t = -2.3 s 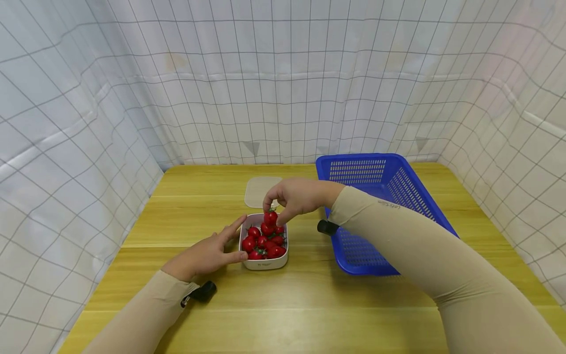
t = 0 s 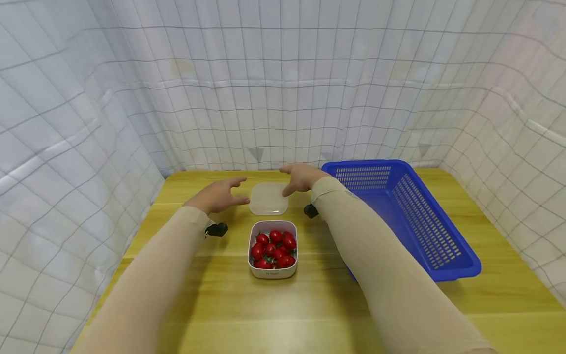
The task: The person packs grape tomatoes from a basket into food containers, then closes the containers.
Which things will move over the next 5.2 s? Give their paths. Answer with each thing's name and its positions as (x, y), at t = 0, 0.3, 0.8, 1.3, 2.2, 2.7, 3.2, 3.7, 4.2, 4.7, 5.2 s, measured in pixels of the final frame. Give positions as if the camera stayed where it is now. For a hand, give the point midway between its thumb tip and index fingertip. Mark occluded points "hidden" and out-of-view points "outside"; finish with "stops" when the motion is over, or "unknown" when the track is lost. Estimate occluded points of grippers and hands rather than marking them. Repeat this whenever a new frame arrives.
translucent plastic lid: (269, 198) (269, 198) (269, 198) (269, 198) (268, 197) (267, 196) (266, 191) (264, 176) (269, 169) (273, 177) (276, 187)
left hand: (240, 190) (241, 191) (245, 193) (248, 198) (248, 198) (247, 195) (245, 192) (241, 174) (243, 159) (250, 161) (252, 176)
right hand: (271, 182) (274, 188) (272, 194) (273, 199) (272, 199) (272, 195) (270, 187) (270, 171) (273, 161) (274, 158) (278, 173)

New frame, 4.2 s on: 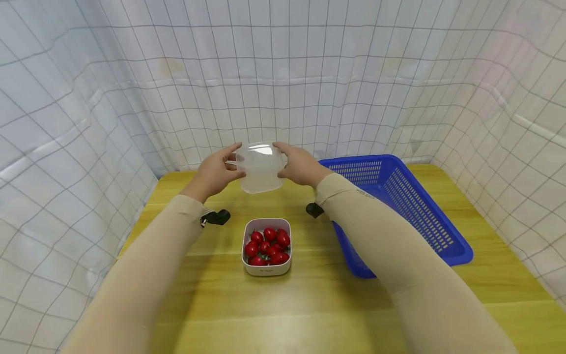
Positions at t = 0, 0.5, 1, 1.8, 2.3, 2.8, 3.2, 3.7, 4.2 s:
translucent plastic lid: (261, 167) (265, 174) (267, 184) (262, 186) (263, 183) (269, 187) (269, 188) (268, 194) (268, 204)
left hand: (236, 158) (243, 159) (244, 174) (244, 189) (243, 185) (246, 193) (247, 197) (245, 204) (246, 210)
right hand: (266, 159) (266, 156) (270, 171) (270, 183) (271, 186) (274, 193) (274, 196) (274, 203) (274, 210)

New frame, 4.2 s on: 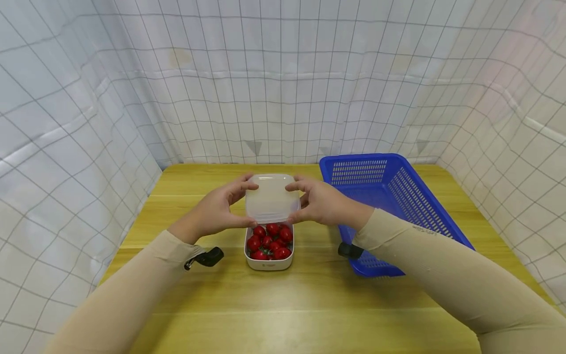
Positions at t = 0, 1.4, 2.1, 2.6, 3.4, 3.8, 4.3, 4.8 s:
translucent plastic lid: (272, 199) (268, 232) stops
left hand: (249, 204) (247, 237) (247, 240) (245, 242) (245, 244) (244, 245) (246, 244) (246, 237)
right hand: (277, 205) (275, 238) (277, 243) (276, 241) (277, 244) stops

